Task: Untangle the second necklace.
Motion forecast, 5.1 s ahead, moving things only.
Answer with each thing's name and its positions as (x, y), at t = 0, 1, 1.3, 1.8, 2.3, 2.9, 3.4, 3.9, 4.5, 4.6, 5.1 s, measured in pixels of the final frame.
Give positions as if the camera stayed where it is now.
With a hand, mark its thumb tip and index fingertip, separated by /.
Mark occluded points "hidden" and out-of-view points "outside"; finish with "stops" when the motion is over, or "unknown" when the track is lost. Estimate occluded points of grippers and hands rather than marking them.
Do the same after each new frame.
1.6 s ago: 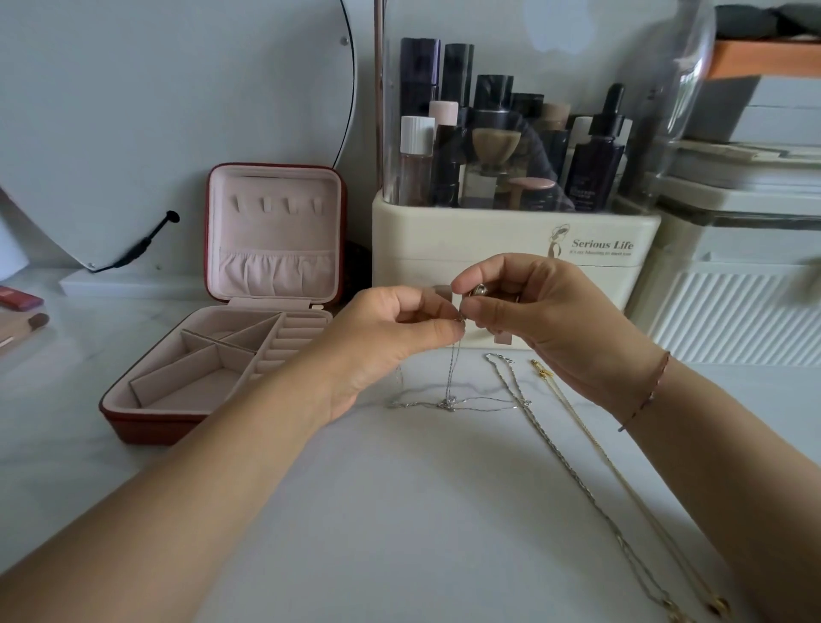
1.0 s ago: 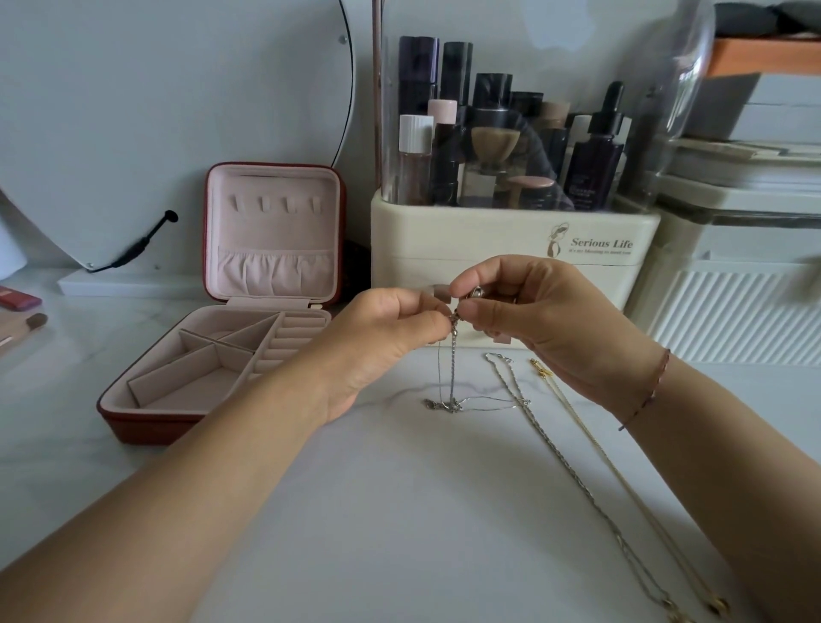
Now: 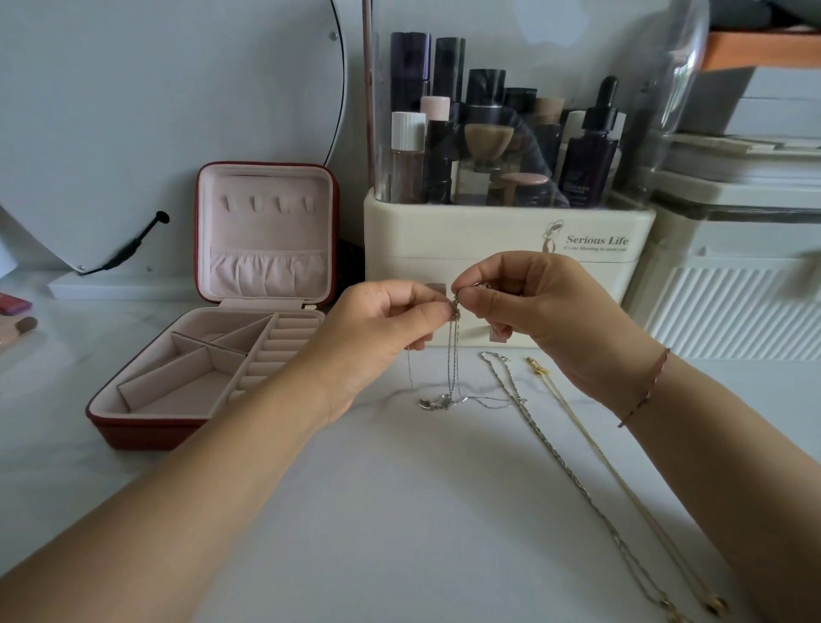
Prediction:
left hand: (448, 305)/(455, 315) (430, 295)/(441, 308) (444, 312)/(457, 302) (445, 312)/(458, 311) (435, 320)/(437, 314) (447, 322)/(430, 330) (455, 333)/(442, 330) (437, 311)/(436, 316) (435, 312)/(447, 316) (435, 315)/(444, 322) (427, 311)/(431, 310)
right hand: (454, 297)/(452, 297) (462, 300)/(457, 304) (465, 295)/(452, 299) (464, 295)/(451, 298) (448, 320)/(448, 314) (447, 317)/(450, 311) (456, 302)/(458, 299) (470, 303)/(464, 302) (468, 295)/(467, 296) (468, 297)/(464, 298) (501, 260)/(512, 265)

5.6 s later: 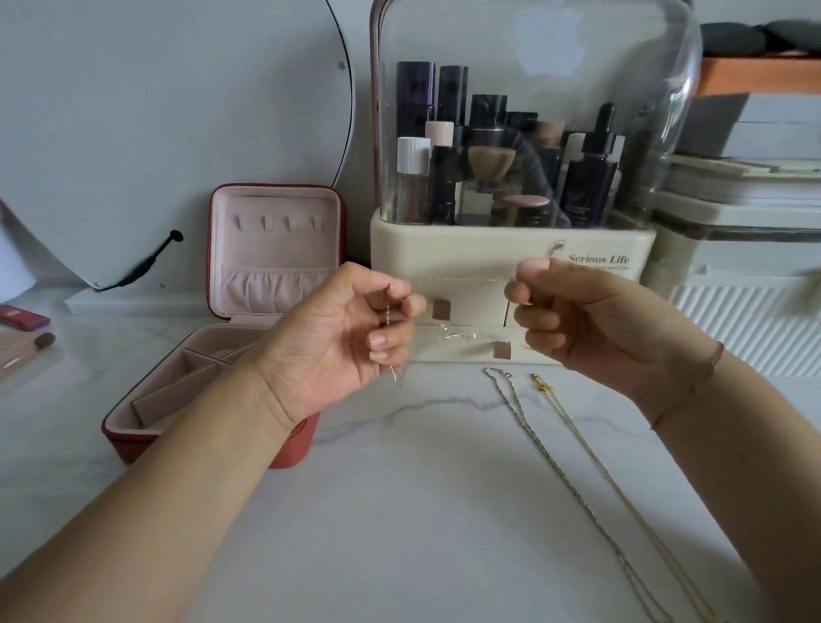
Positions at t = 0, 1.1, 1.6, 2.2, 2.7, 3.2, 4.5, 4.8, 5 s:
thin tangled silver necklace: (455, 331) (448, 344) (454, 345) (468, 302) (475, 368) (466, 386) (450, 374) (454, 372) (464, 364)
left hand: (396, 285)/(396, 298) (412, 340)/(422, 335) (371, 292)/(384, 283) (376, 311)/(387, 309) (453, 324)/(467, 326) (471, 353)/(473, 338) (450, 337)/(450, 334) (455, 336)/(441, 336) (442, 329)/(438, 336)
right hand: (516, 277)/(529, 278) (483, 301)/(482, 299) (476, 306)/(478, 306) (558, 225)/(560, 224) (485, 284)/(477, 289) (463, 299)/(465, 310) (461, 325)/(459, 317) (469, 312)/(463, 311) (488, 294)/(483, 290)

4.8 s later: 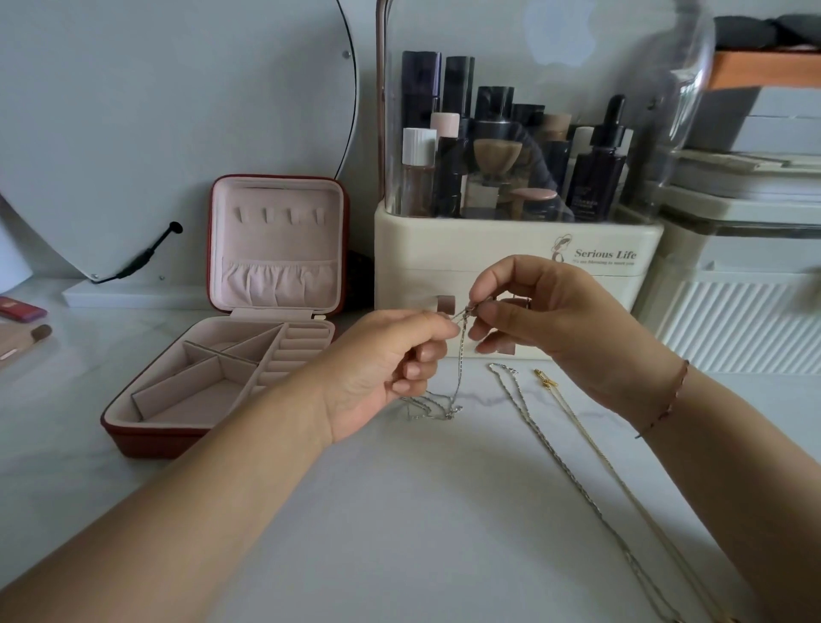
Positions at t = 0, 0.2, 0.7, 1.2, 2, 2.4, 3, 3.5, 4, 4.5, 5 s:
thin tangled silver necklace: (459, 366) (469, 358) (526, 328) (478, 315) (442, 365) (457, 370) (454, 373) (455, 372) stops
left hand: (461, 330)/(447, 330) (447, 323)/(443, 330) (358, 260)/(360, 268) (392, 300)/(394, 303) (456, 319)/(465, 323) (461, 331)/(468, 331) (453, 337)/(466, 341) (458, 340)/(468, 348) (447, 327)/(472, 333) (467, 332)/(482, 326) (468, 342)/(476, 339)
right hand: (475, 306)/(470, 304) (495, 288)/(490, 284) (526, 266)/(543, 256) (521, 263)/(523, 249) (466, 314)/(464, 297) (471, 314)/(462, 317) (466, 332)/(450, 329) (466, 312)/(449, 330) (471, 319)/(445, 319) (481, 308)/(451, 307) (474, 321)/(455, 314)

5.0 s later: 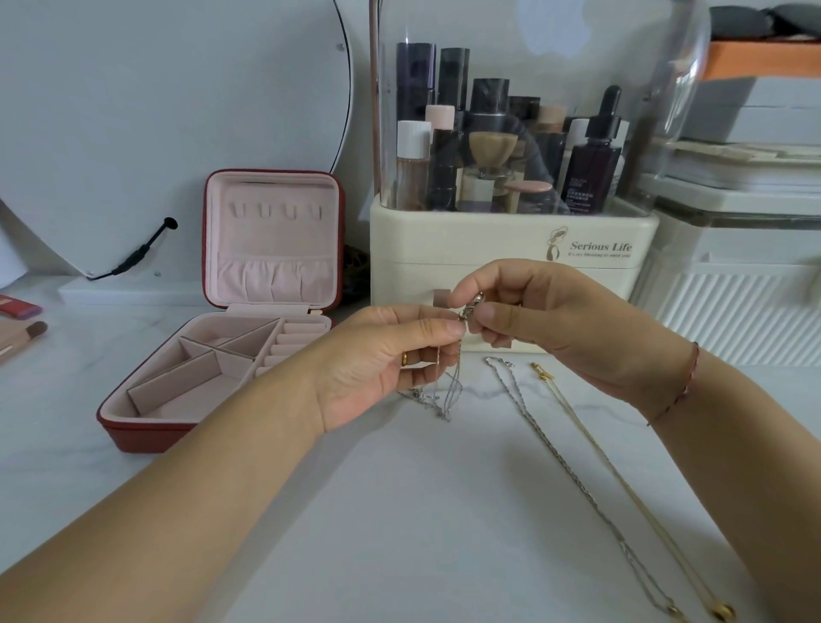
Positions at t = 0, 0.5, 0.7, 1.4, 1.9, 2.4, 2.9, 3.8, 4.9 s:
left hand: (463, 334)/(471, 331) (469, 334)/(470, 335) (450, 321)/(471, 321) (460, 318)/(451, 298) (467, 318)/(471, 304) (452, 329)/(455, 321) (461, 322)/(471, 311) (454, 325)/(461, 329) (458, 333)/(465, 325)
right hand: (470, 314)/(451, 307) (461, 318)/(455, 309) (473, 316)/(461, 308) (475, 301)/(466, 295) (465, 305)/(468, 306) (464, 328)/(457, 318) (472, 313)/(463, 301) (462, 329)/(456, 314) (463, 327)/(462, 318)

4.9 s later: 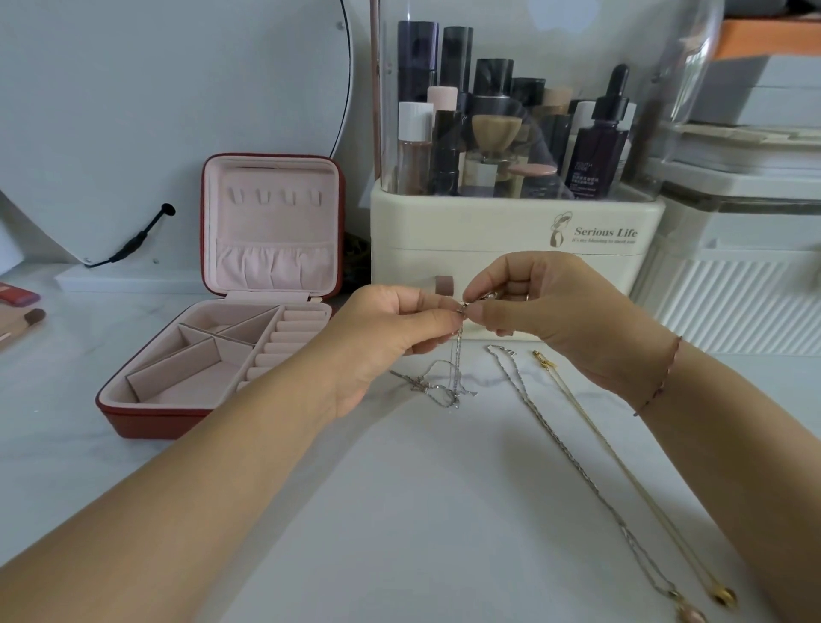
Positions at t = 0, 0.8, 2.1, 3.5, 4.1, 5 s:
thin tangled silver necklace: (455, 356) (460, 354) (458, 287) (496, 303) (471, 270) (465, 349)
left hand: (460, 320)/(467, 312) (467, 318)/(472, 310) (415, 254)/(409, 284) (388, 232)/(388, 249) (354, 260)/(347, 298) (452, 274)/(485, 304)
right hand: (465, 313)/(464, 304) (464, 309)/(469, 295) (517, 260)/(529, 235) (507, 305)/(506, 291) (557, 227)/(567, 215) (476, 278)/(466, 272)

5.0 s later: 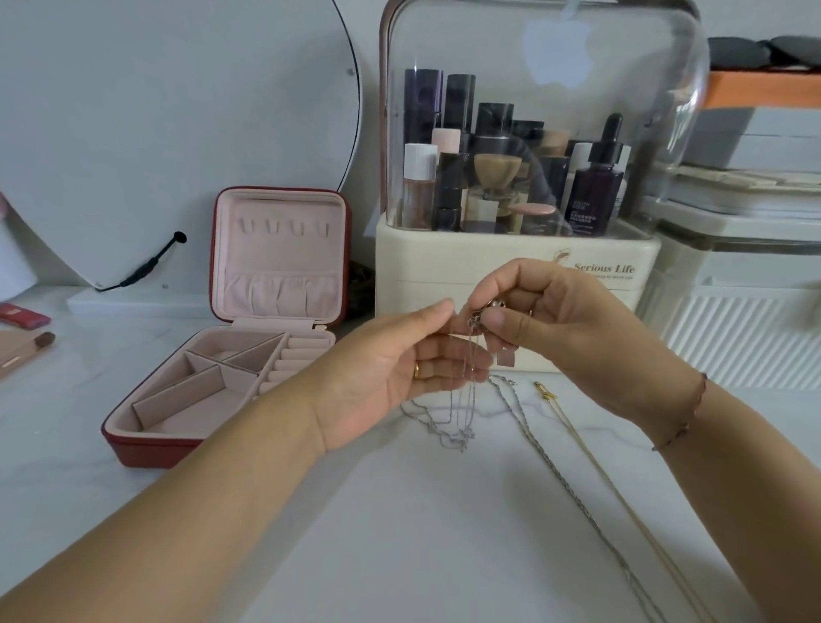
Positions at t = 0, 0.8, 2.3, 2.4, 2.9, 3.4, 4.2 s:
thin tangled silver necklace: (467, 383) (450, 387) (455, 397) (456, 393) (425, 376) (457, 371) (456, 383)
left hand: (454, 309)/(486, 338) (472, 347)/(473, 342) (460, 334)/(471, 338) (458, 332)/(472, 337) (449, 323)/(461, 329) (468, 328)/(470, 328) (408, 278)/(413, 287)
right hand: (477, 313)/(468, 307) (474, 340)/(463, 320) (480, 330)/(471, 320) (477, 332)/(471, 316) (473, 305)/(458, 307) (482, 304)/(468, 308) (473, 343)/(453, 324)

